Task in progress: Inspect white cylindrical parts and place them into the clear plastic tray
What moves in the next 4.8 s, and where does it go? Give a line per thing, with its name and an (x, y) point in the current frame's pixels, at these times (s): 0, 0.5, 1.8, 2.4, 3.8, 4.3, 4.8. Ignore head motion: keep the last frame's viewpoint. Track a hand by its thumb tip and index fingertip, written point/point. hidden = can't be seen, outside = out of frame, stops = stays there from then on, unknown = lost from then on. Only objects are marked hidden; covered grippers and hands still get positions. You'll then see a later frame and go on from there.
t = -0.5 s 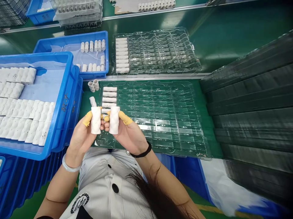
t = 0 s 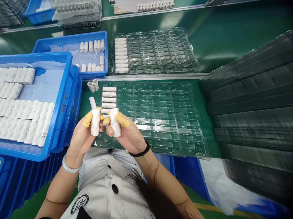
white cylindrical part: (95, 122) (94, 121) (99, 121) (94, 118) (96, 119) (97, 104) (104, 112)
white cylindrical part: (115, 122) (115, 125) (113, 132) (109, 124) (95, 69) hidden hidden
left hand: (94, 111)/(101, 110) (94, 116)/(98, 107) (111, 123)/(105, 119) (104, 116)/(101, 113) (94, 111)/(100, 114) (95, 98)/(98, 98) (100, 105)/(103, 98)
right hand: (115, 113)/(109, 118) (113, 113)/(104, 118) (107, 117)/(106, 129) (103, 117)/(100, 118) (91, 64)/(88, 67) (102, 102)/(101, 113) (111, 113)/(104, 119)

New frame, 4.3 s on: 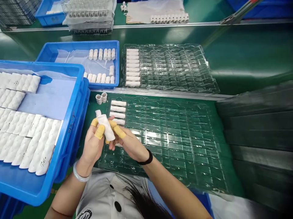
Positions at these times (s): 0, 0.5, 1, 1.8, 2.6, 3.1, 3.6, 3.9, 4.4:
white cylindrical part: (106, 128) (116, 144) (123, 156) (118, 164) (110, 149) (112, 151) (113, 165) hidden hidden
white cylindrical part: (28, 83) (28, 83) (28, 83) (28, 83) (28, 83) (49, 107) (79, 139) (102, 166) (110, 162)
white cylindrical part: (34, 84) (34, 84) (34, 84) (34, 84) (34, 84) (57, 107) (90, 139) (117, 166) (126, 163)
left hand: (106, 123)/(108, 119) (115, 138)/(115, 123) (123, 157)/(122, 132) (120, 165)/(119, 143) (3, 107)/(8, 99) unknown
right hand: (112, 126)/(110, 136) (127, 149)/(115, 149) (134, 160)/(119, 155) (131, 165)/(120, 158) (114, 151)/(110, 144) (117, 152)/(115, 143) (117, 164)/(106, 152) (119, 189)/(113, 174) (119, 168)/(118, 157)

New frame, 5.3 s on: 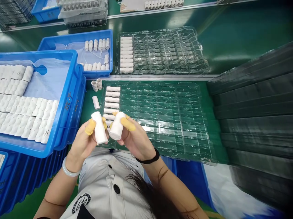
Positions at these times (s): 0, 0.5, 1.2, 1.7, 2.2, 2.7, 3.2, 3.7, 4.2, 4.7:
white cylindrical part: (99, 128) (103, 123) (104, 123) (100, 126) (99, 123) (102, 123) (100, 123) (99, 124) (97, 126) (98, 122)
left hand: (97, 119)/(104, 121) (95, 120)/(105, 115) (96, 119)/(106, 115) (97, 116)/(107, 115) (94, 113)/(104, 113) (105, 131)/(106, 111) (99, 118)/(104, 113) (100, 117)/(105, 115) (101, 118)/(106, 122) (95, 113)/(104, 116)
right hand: (118, 117)/(112, 116) (118, 118)/(112, 118) (117, 115)/(115, 119) (121, 119)/(115, 117) (120, 110)/(110, 114) (121, 108)/(110, 111) (119, 111)/(112, 116) (122, 110)/(111, 114) (117, 116)/(110, 116) (121, 110)/(111, 110)

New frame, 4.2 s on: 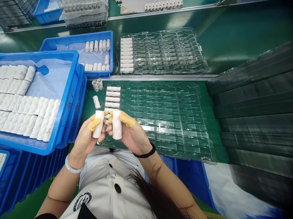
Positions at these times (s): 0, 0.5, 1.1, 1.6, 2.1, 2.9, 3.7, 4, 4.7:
white cylindrical part: (98, 124) (99, 121) (99, 120) (99, 120) (99, 121) (96, 127) (111, 139) stops
white cylindrical part: (117, 125) (117, 121) (122, 124) (121, 123) (121, 121) (119, 121) (130, 112) (129, 90) (129, 90)
white cylindrical part: (23, 72) (23, 72) (23, 72) (23, 72) (23, 72) (23, 72) (23, 72) (23, 72) (17, 75)
left hand: (102, 116)/(107, 121) (96, 112)/(105, 115) (96, 110)/(106, 115) (95, 110)/(106, 113) (95, 112)/(107, 114) (98, 127)/(100, 118) (105, 142)/(115, 138) (107, 149)/(116, 141) (26, 79)/(29, 82)
right hand: (118, 114)/(111, 115) (122, 109)/(112, 108) (122, 111)/(116, 115) (124, 109)/(115, 110) (123, 114)/(118, 111) (114, 126)/(113, 117) (129, 115)/(127, 108) (131, 94)/(128, 88) (130, 94)/(130, 87)

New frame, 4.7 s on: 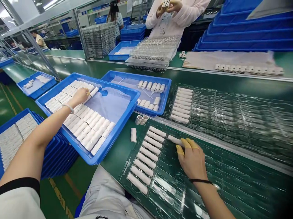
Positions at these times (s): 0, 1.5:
white cylindrical part: (176, 141) (185, 146)
white cylindrical part: (89, 90) (117, 103)
white cylindrical part: (94, 92) (121, 105)
left hand: (91, 93)/(91, 95) (122, 106)/(123, 105)
right hand: (177, 146)/(179, 138) (137, 152)/(132, 147)

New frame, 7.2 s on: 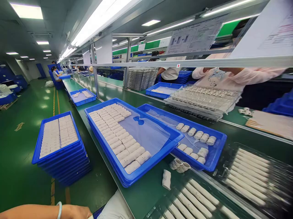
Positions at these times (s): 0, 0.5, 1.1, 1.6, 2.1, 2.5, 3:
white cylindrical part: hidden (91, 208) (168, 206) outside outside outside (188, 216)
white cylindrical part: hidden (101, 213) outside outside outside outside outside

